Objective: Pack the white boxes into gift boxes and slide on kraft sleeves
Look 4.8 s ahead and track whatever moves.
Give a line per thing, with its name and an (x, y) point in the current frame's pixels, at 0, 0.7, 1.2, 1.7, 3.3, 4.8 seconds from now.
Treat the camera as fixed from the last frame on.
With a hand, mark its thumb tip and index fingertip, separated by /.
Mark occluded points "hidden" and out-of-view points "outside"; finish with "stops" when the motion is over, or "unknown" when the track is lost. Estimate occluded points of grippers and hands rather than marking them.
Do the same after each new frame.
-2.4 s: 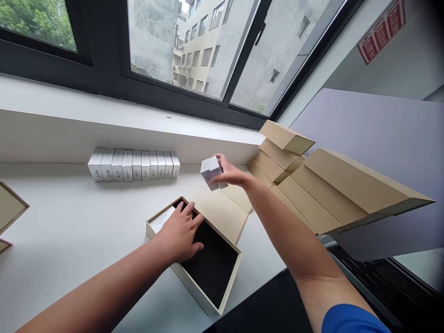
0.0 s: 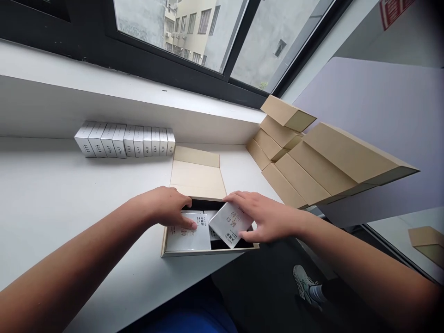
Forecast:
kraft gift box with hinged lid: (207, 225) (205, 225) (207, 224) (208, 223) (208, 223) (127, 199)
pair of small white boxes: (229, 225) (219, 226) (219, 225) (218, 226) (230, 230) hidden
left hand: (199, 228)/(187, 215) (196, 226)/(182, 220) (197, 226)/(184, 221) (197, 225)/(177, 222) (193, 227)/(178, 222) outside
right hand: (238, 229)/(222, 204) (210, 247)/(203, 215) (212, 249)/(205, 219) (209, 242)/(211, 223) (211, 163)/(216, 163) (151, 233)/(176, 177)

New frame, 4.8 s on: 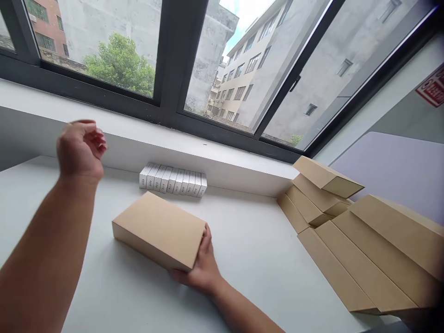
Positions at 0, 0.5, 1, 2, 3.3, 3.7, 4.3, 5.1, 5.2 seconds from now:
kraft gift box with hinged lid: (161, 231) (63, 202) stops
row of small white boxes: (173, 180) (173, 180) (175, 181) (200, 188) (201, 188) stops
kraft gift box with hinged lid: (402, 236) (402, 236) (402, 236) (402, 236) (402, 236) (344, 255) (302, 269) (195, 267) (198, 265)
right hand: (173, 275)/(206, 220) (87, 263)/(107, 214) (102, 256)/(101, 226) (102, 254)/(105, 226) unknown

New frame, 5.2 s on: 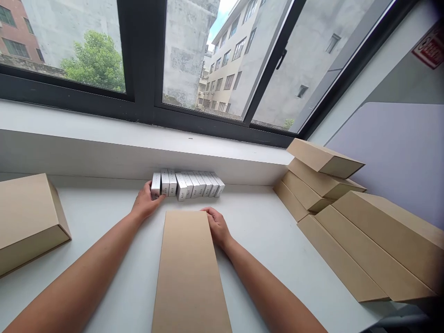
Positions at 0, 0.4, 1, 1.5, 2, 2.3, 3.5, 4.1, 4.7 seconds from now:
row of small white boxes: (188, 184) (188, 184) (182, 184) (179, 183) (177, 182) (177, 183) (178, 183) (176, 182) (163, 182)
kraft gift box with hinged lid: (190, 273) (190, 257) stops
left hand: (166, 194)/(154, 182) (170, 193)/(154, 180) (167, 189)/(146, 176) (170, 190)/(145, 172) (166, 187)/(142, 175) (166, 187)/(142, 175) (167, 189)/(143, 176) (169, 191)/(153, 173) (132, 169)/(115, 157)
right hand: (206, 213)/(198, 216) (205, 191)/(223, 181) (203, 192)/(215, 192) (202, 193)/(210, 190) (202, 193)/(209, 189) (202, 193)/(209, 189) (203, 192)/(206, 195) (203, 192)/(206, 195) unknown

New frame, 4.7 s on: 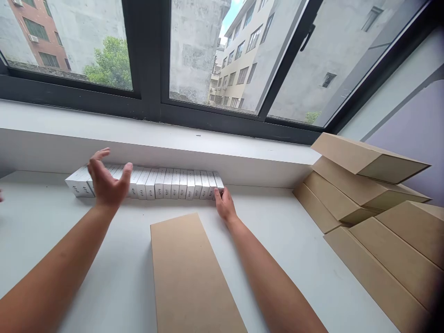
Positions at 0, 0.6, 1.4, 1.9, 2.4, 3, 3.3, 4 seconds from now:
row of small white boxes: (166, 183) (150, 183) (174, 184) (188, 185) (198, 186) stops
kraft gift box with hinged lid: (191, 275) (191, 275) (191, 275) (191, 275) (191, 275) (191, 275) (191, 275) (192, 294)
pair of small white boxes: hidden hidden hidden (129, 181) (119, 179) (118, 181) (122, 182) (100, 193)
left hand: (131, 169)/(113, 156) (71, 174)/(79, 185) (110, 176)/(108, 183) (139, 190)/(128, 171) (120, 179)/(108, 175) (112, 174)/(101, 173) (126, 180)/(103, 171) (146, 243)/(148, 240)

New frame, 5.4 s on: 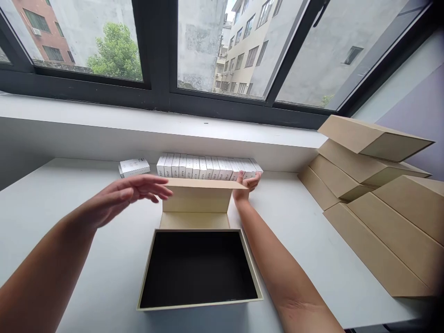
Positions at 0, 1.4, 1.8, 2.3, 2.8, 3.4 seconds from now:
pair of small white boxes: (134, 167) hidden (180, 266) (173, 261) stops
pair of small white boxes: hidden hidden hidden (165, 170) (162, 164) (157, 163)

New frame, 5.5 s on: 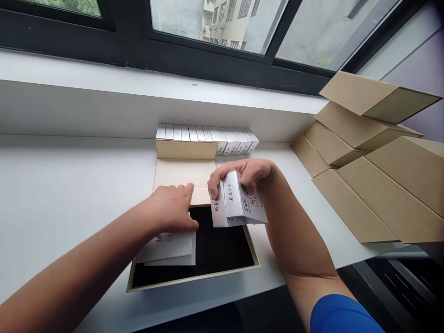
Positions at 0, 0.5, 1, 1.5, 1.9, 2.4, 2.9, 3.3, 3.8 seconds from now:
kraft gift box with hinged lid: (193, 240) (193, 240) (193, 240) (193, 240) (190, 240) (148, 215) hidden hidden (146, 216)
pair of small white boxes: (169, 248) (175, 261) (162, 243) stops
pair of small white boxes: (237, 201) (231, 216) (228, 241) (217, 246) (220, 240) (220, 240) (199, 223) (207, 225) (206, 226)
right hand: (250, 189)/(218, 197) (238, 205)/(209, 216) (224, 232)/(201, 243) (208, 248)/(208, 237) (212, 173)/(213, 169) (219, 172)/(219, 164) (201, 254)/(193, 215) (202, 255)/(196, 217) (225, 220)/(216, 201)

